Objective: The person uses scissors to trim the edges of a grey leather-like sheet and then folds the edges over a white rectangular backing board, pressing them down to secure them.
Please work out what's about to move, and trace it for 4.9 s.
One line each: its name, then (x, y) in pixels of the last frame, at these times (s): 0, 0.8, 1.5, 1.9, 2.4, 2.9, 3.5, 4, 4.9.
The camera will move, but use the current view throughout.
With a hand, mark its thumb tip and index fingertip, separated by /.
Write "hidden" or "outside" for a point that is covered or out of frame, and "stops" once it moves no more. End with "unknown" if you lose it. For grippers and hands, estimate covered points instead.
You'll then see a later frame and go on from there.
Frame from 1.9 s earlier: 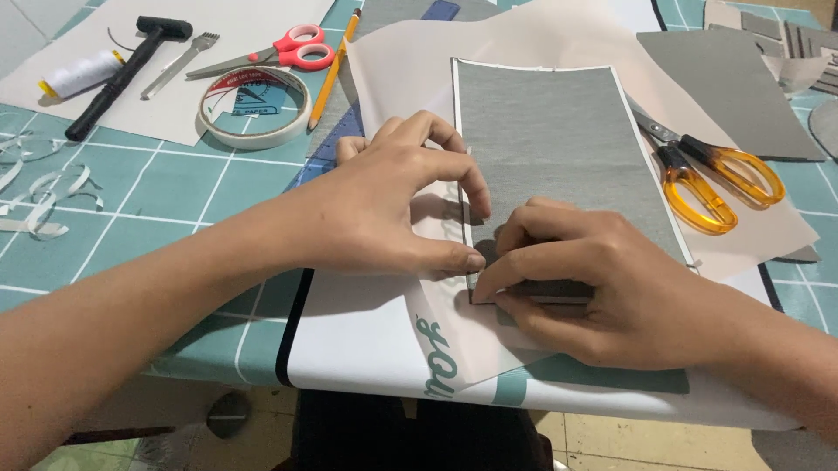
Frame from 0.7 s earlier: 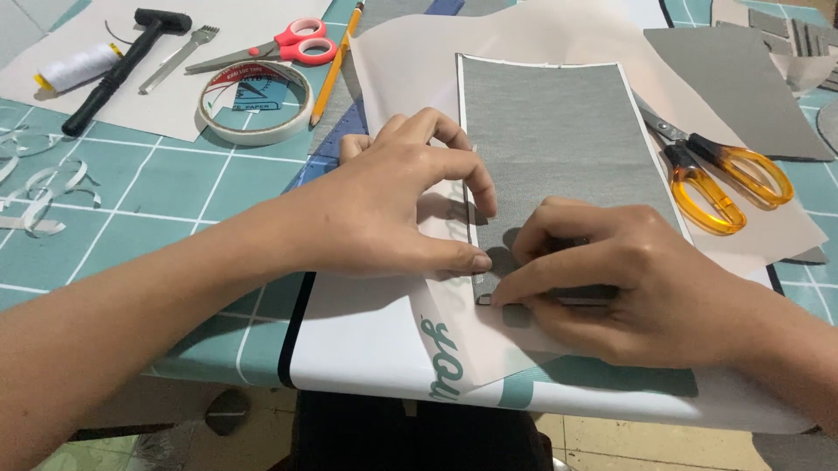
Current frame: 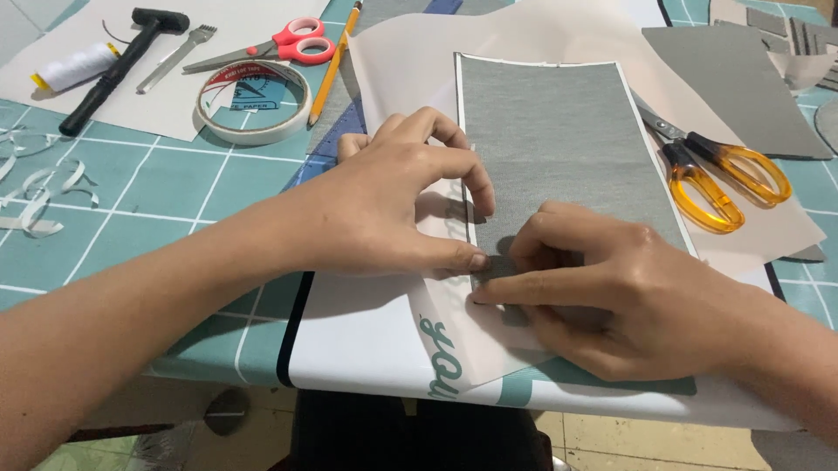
grey sheet with white taped edges: (560, 174) (561, 174) (562, 176) (582, 185) (574, 179) stops
right hand: (525, 304)/(477, 298) (521, 302)/(483, 289) (522, 352)/(472, 308) (521, 363)/(468, 305) (516, 305)/(483, 287) (505, 301)/(480, 296) (497, 304)/(490, 301) (511, 303)/(492, 305) (518, 302)/(512, 299)

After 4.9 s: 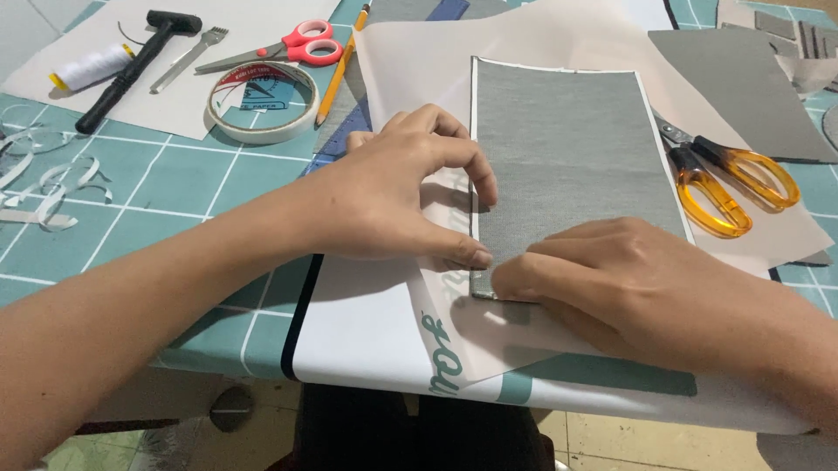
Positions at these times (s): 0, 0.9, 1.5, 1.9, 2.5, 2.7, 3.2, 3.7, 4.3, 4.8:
grey sheet with white taped edges: (570, 177) (573, 176) (589, 174) stops
left hand: (487, 264)/(490, 213) (487, 181)/(497, 138) (487, 277)/(444, 209) (479, 282)/(428, 213) (476, 278)/(433, 217) (476, 280)/(436, 217) (465, 288)/(450, 232) (469, 281)/(457, 226) (457, 273)/(474, 234) (465, 276)/(452, 218)
right hand: (516, 298)/(510, 294) (530, 257)/(485, 255) (499, 229)/(464, 230) (499, 240)/(464, 236) (502, 242)/(462, 236) (500, 243)/(461, 234) (499, 248)/(463, 235) stops

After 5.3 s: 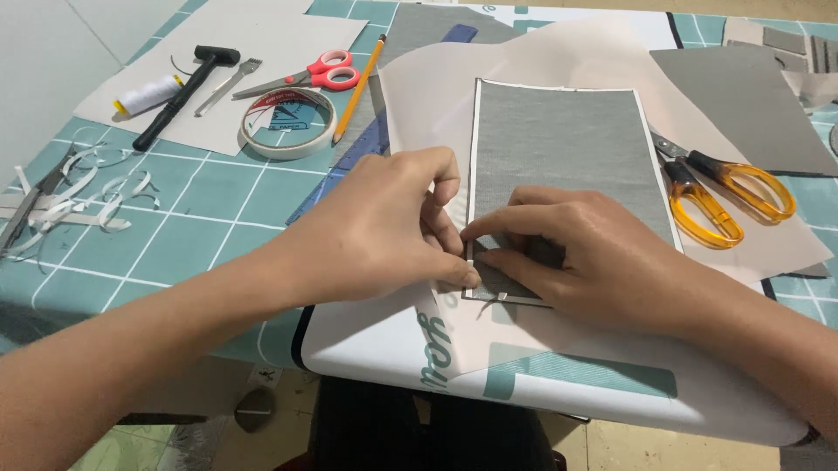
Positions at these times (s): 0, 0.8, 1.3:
left hand: (462, 285)/(427, 221) (460, 261)/(449, 230) (468, 286)/(460, 254)

